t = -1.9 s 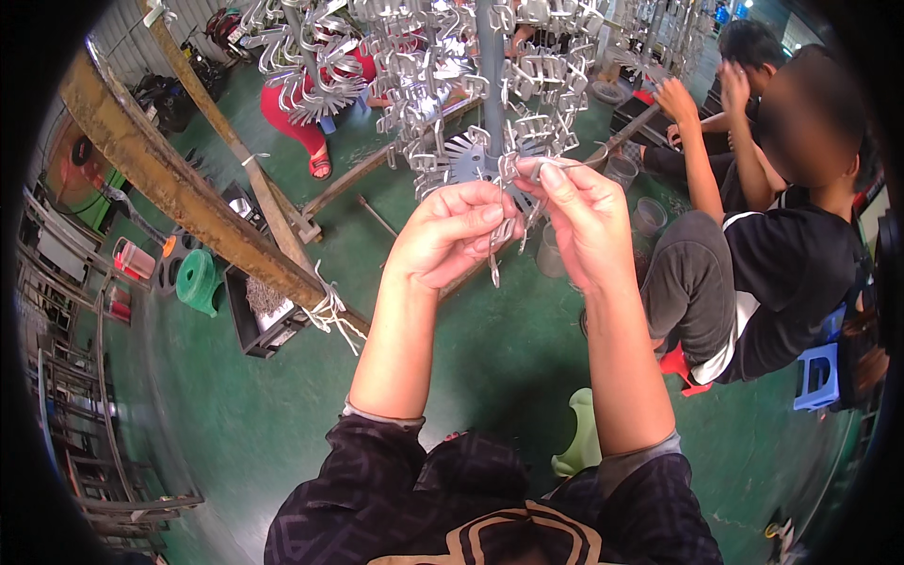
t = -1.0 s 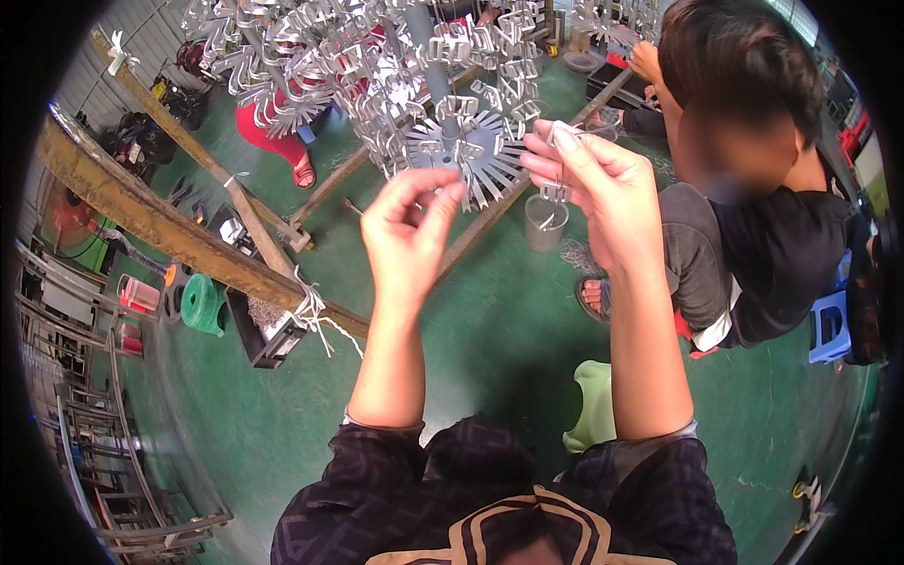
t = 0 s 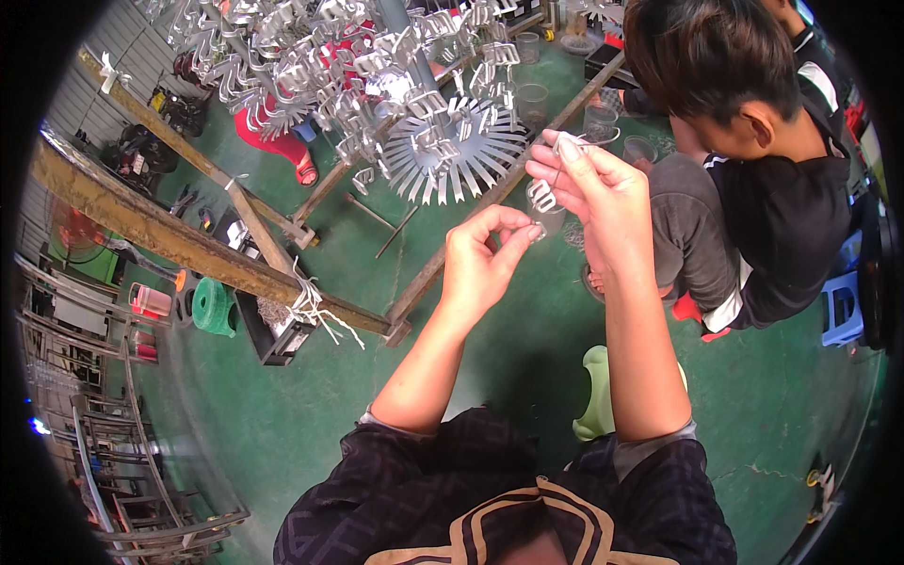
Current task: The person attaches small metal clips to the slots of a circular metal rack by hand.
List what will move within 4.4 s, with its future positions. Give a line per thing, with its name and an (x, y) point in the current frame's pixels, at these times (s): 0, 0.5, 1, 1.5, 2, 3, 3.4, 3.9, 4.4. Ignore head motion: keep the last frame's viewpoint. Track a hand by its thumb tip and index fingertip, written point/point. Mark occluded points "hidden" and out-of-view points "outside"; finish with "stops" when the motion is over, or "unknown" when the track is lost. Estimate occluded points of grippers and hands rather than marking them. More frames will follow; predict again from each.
small silver buckle clip: (565, 141) (564, 145) (572, 141) (547, 152) (511, 221) hidden hidden (536, 344) (535, 345)
small silver buckle clip: (541, 195) (529, 190) (549, 190) (537, 201) (493, 247) hidden hidden (480, 317) (480, 317)
small silver buckle clip: hidden hidden hidden hidden (525, 264) (538, 342) (538, 342) (508, 321) (506, 326)
left hand: (529, 234)/(526, 228) (511, 231)/(503, 229) (517, 227)/(512, 220) (498, 227)/(496, 221) (488, 243)/(484, 238) (558, 285)/(558, 283) (572, 284)/(568, 283) (513, 331)/(512, 333) (532, 335)/(530, 337)
right hand: (567, 142)/(550, 138) (562, 148)/(545, 141) (571, 144)/(554, 138) (543, 155)/(528, 152) (509, 224)/(497, 231) (565, 313)/(567, 316) (559, 338)/(563, 338) (537, 345)/(544, 338) (534, 347)/(538, 345)

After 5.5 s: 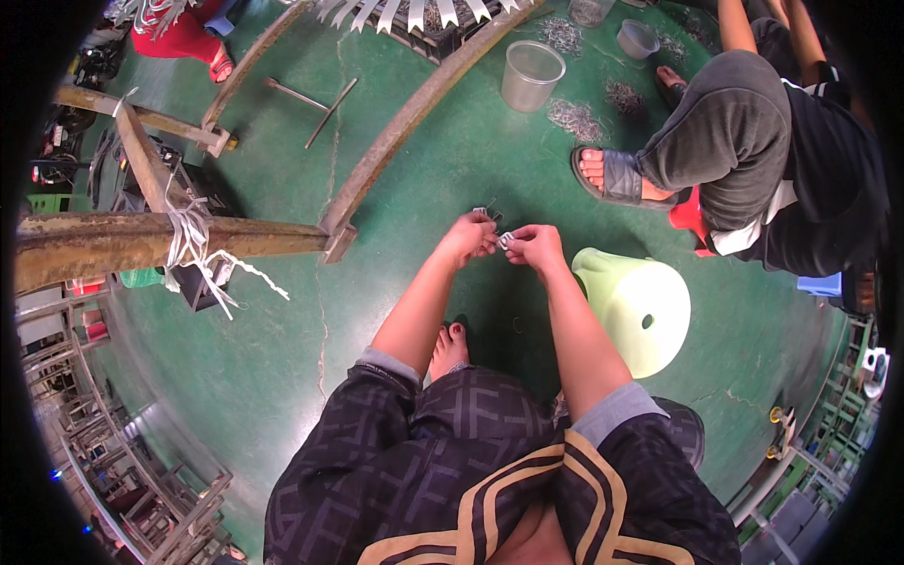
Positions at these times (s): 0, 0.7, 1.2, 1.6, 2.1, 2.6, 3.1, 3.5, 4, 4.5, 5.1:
small silver buckle clip: (504, 240) (514, 224) (481, 164) (458, 142) outside outside outside outside outside hidden hidden
left hand: (495, 225)/(493, 225) (486, 213)/(484, 215) (465, 162)/(465, 163) (443, 137)/(439, 129) (385, 18)/(376, 18) (444, 2)/outside outside (506, 4)/(498, 2) outside (455, 90)/(451, 84) (472, 232)/(464, 224)
right hand: (508, 242)/(509, 238) (517, 227)/(518, 222) (489, 175)/(489, 166) (474, 151)/(476, 139) outside outside outside/(578, 5) outside outside outside (569, 168)/(574, 169)

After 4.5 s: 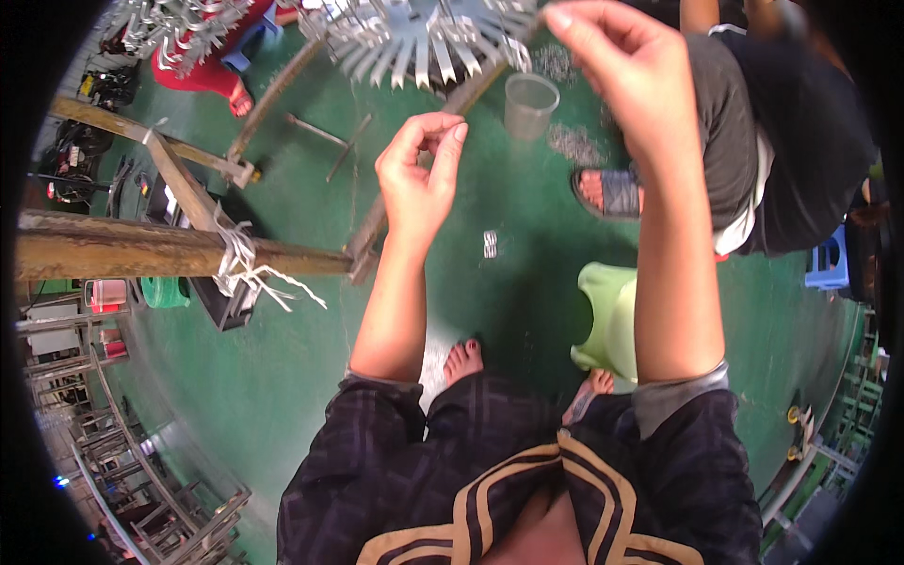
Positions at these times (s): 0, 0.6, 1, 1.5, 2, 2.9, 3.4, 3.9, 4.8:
small silver buckle clip: (490, 239) (490, 239) (490, 239) (490, 239) (490, 239) (490, 239) (490, 239) (504, 233) (508, 219)
pile of small wire hooks: (573, 143) (573, 143) (573, 143) (536, 149) (511, 170) stops
left hand: (459, 128)/(455, 122) (484, 255)/(477, 248) (565, 186)/(570, 175) (536, 183)/(551, 177) (571, 171)/(569, 168) (557, 199)/(551, 199) (485, 203)/(482, 207) (467, 235)/(463, 232) (498, 219)/(496, 218)
right hand: (556, 21)/(551, 23) (569, 190)/(575, 190) (600, 247)/(608, 240) (592, 230)/(600, 217) (586, 225)/(593, 218) (559, 235)/(561, 235) (495, 247)/(496, 236) (505, 239)/(505, 232) (514, 215)/(512, 212)

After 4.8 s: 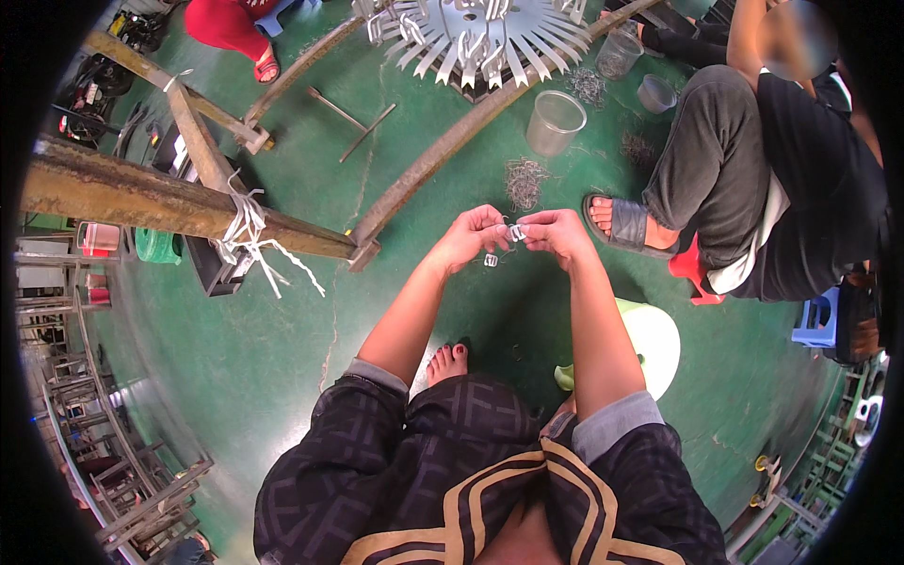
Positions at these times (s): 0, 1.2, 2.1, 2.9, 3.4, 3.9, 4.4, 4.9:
small silver buckle clip: (517, 232) (520, 110) (574, 20) hidden hidden hidden hidden hidden
small silver buckle clip: (490, 260) (490, 260) (490, 260) (490, 260) (490, 260) (490, 260) (494, 259) (506, 249)
left hand: (506, 230)/(504, 228) (500, 99)/(490, 98) (555, 59)/(537, 48) (502, 249)/(499, 249) (540, 208)/(536, 208) (491, 208)/(487, 209) (485, 262)/(486, 261) (494, 235)/(495, 233)
right hand: (522, 228)/(520, 225) (554, 60)/(554, 38) (592, 40)/(592, 35) (557, 241)/(563, 241) (546, 267)/(549, 269) (502, 268)/(505, 264) (492, 268)/(497, 262) (513, 241)/(508, 239)

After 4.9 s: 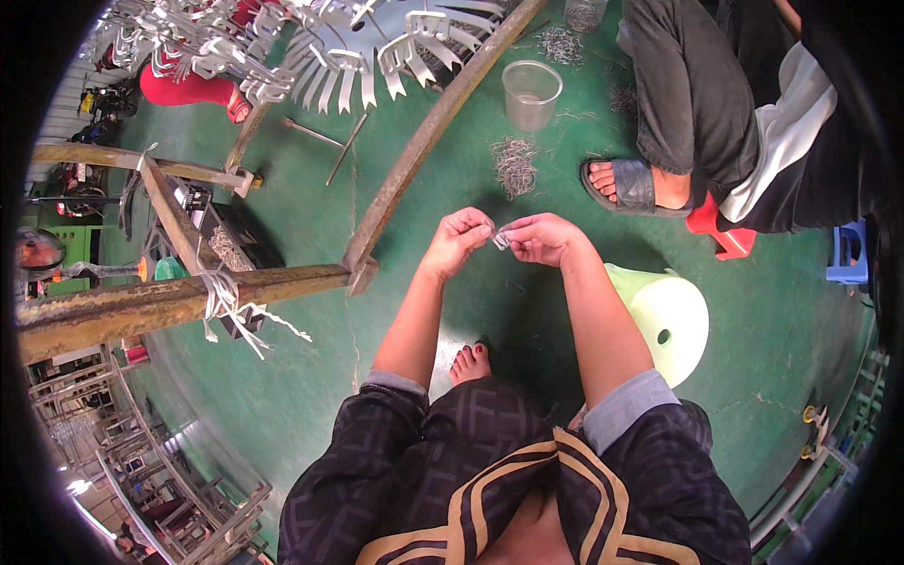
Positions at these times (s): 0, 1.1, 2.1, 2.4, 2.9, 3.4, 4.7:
circular metal rack with slotted discs: (360, 31) (360, 31) (360, 31) (360, 31) (360, 31) (360, 31) outside
small silver buckle clip: (500, 240) (506, 175) (474, 64) (493, 50) (490, 21) (492, 25) hidden
left hand: (486, 227)/(486, 225) (475, 142)/(467, 142) (431, 48)/(416, 51) (448, 41)/(433, 44) (456, 17)/(438, 22) (457, 16)/(437, 23) (355, 141)/(313, 104)
right hand: (507, 229)/(503, 227) (497, 157)/(491, 149) outside outside (476, 2)/(459, 1) (477, 0)/(455, 4) (503, 22)/outside

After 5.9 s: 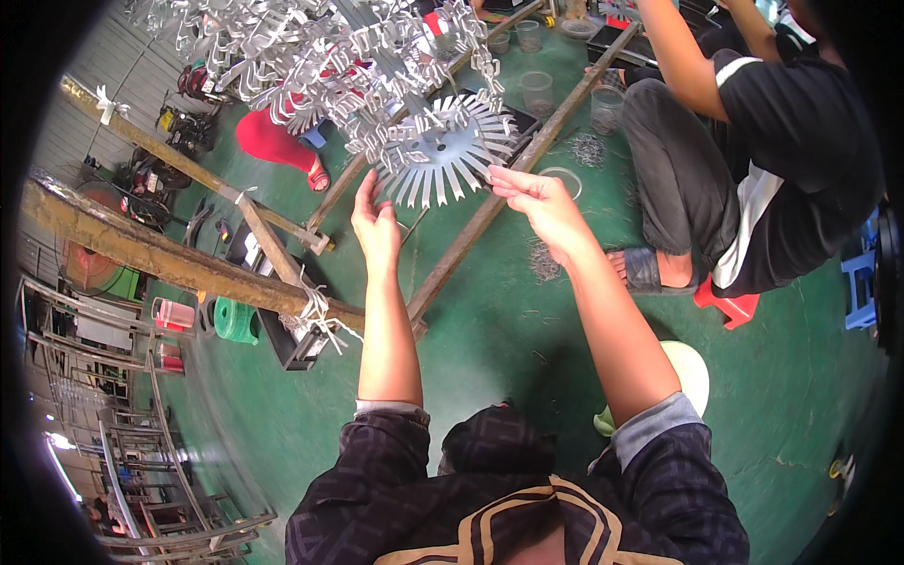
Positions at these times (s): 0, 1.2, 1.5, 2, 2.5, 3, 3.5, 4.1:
circular metal rack with slotted discs: (403, 88) (408, 112) (402, 96) stops
small silver buckle clip: hidden hidden (443, 140) (444, 152) (454, 136) (404, 112) (428, 103) hidden
left hand: (385, 210)/(370, 171) (431, 175)/(428, 164) (451, 172)/(446, 167) (450, 181)/(445, 175) (425, 161)/(423, 156) (395, 138)/(393, 136) (423, 131)/(421, 126) (379, 175)/(380, 168)
right hand: (511, 202)/(492, 168) (493, 223)/(476, 189) (500, 182)/(497, 165) (447, 156)/(455, 145) (460, 140)/(469, 133) (406, 112)/(413, 103) (436, 112)/(443, 107) (581, 120)/(584, 123)

